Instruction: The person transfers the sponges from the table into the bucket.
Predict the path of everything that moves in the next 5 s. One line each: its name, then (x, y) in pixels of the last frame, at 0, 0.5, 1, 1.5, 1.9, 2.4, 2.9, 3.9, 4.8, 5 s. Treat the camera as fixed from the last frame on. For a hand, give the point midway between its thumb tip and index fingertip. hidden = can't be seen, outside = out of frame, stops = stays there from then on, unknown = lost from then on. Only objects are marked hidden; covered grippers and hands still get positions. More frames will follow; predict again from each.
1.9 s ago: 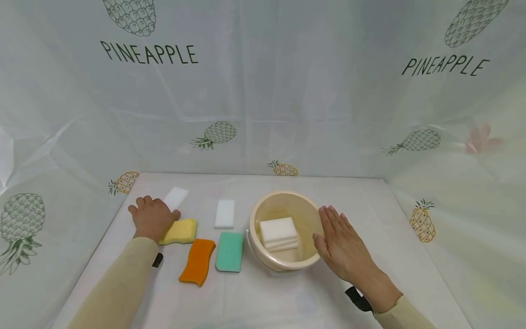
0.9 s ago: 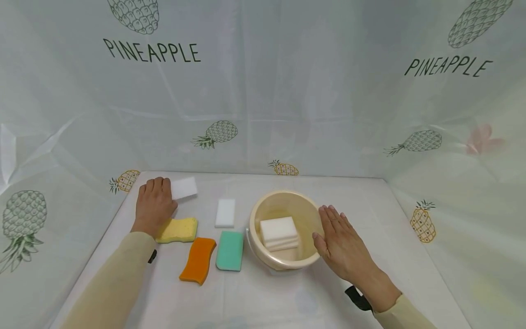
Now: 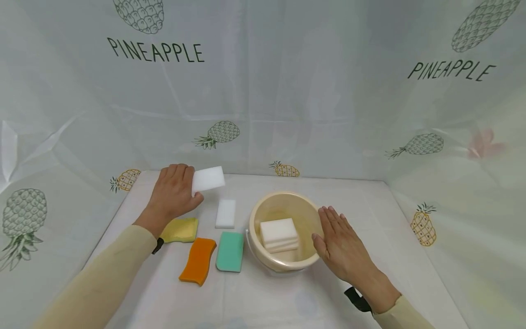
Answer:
white sponge: (207, 179) (227, 181) (259, 193) (282, 207) (284, 213) (279, 218) (277, 229) stops
white sponge: (226, 213) (226, 213) (226, 213) (226, 213) (226, 213) (226, 213) (226, 213) hidden (212, 208) (208, 209)
left hand: (191, 183) (210, 184) (243, 199) (264, 214) (268, 220) (269, 222) (269, 221) (233, 215) (208, 217) (205, 221)

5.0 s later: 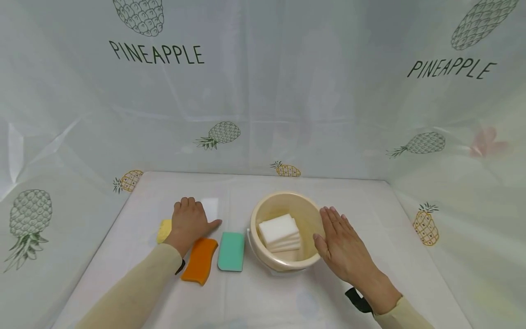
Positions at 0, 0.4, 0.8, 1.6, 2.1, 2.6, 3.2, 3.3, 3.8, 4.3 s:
white sponge: (210, 209) (225, 210) (222, 210) (216, 191) (223, 182) (250, 183) (279, 203) (283, 207) (286, 213) (284, 224)
left hand: (206, 221) (213, 217) (208, 217) (201, 197) (206, 187) (232, 191) (258, 212) (262, 217) (268, 223) (268, 221)

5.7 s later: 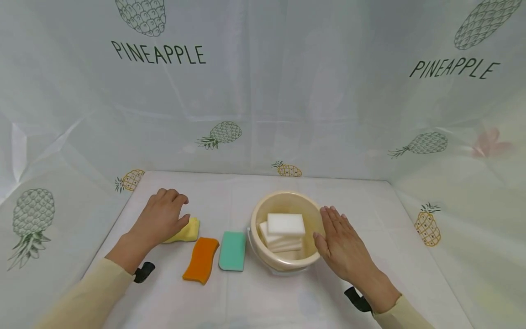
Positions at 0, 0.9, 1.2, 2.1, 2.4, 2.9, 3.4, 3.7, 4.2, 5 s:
yellow sponge: (184, 231) (181, 230) (180, 231) (187, 209) (213, 198) (257, 201) (281, 210) (285, 221) (290, 231) (292, 237)
left hand: (183, 211) (167, 232) (166, 233) (175, 213) (202, 202) (247, 203) (267, 212) (272, 226) (278, 238) (284, 241)

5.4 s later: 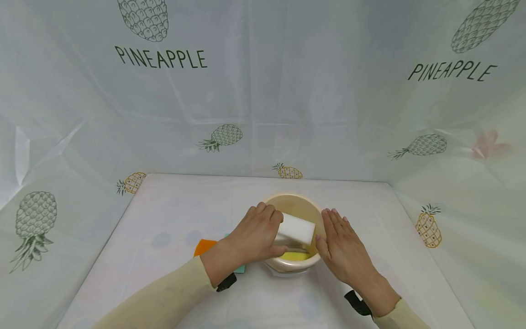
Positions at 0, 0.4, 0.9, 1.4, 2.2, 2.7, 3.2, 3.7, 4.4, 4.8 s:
orange sponge: (203, 247) (203, 247) (203, 247) (203, 247) (204, 260) (203, 258) (195, 241) (192, 227) (196, 213) (204, 210)
left hand: (283, 239) (281, 236) (264, 222) (213, 215) (200, 265) (193, 273) (179, 251) (176, 235) (181, 222) (190, 218)

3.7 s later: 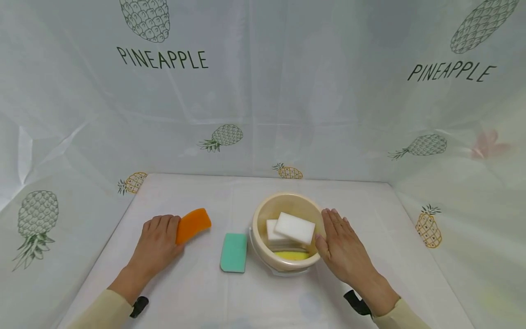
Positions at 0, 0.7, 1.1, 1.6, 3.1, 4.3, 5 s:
orange sponge: (192, 226) (196, 212) (205, 209) (223, 201) (288, 213) (285, 219) (285, 219)
left hand: (176, 234) (182, 221) (190, 217) (210, 209) (282, 212) (272, 213) (234, 242)

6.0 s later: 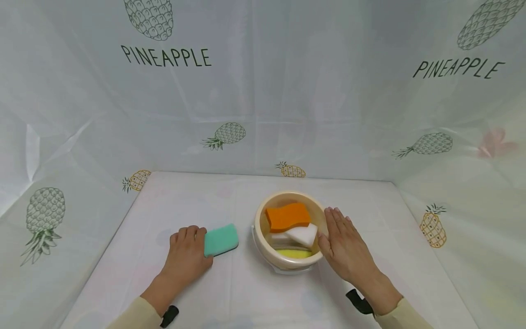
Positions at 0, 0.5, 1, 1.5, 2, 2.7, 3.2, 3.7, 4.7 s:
green sponge: (219, 240) (219, 238) (218, 228) (215, 214) (219, 200) (265, 207) (290, 230) (295, 233) (295, 235)
left hand: (207, 248) (207, 243) (205, 232) (201, 219) (205, 207) (251, 214) (275, 237) (285, 238) (288, 239)

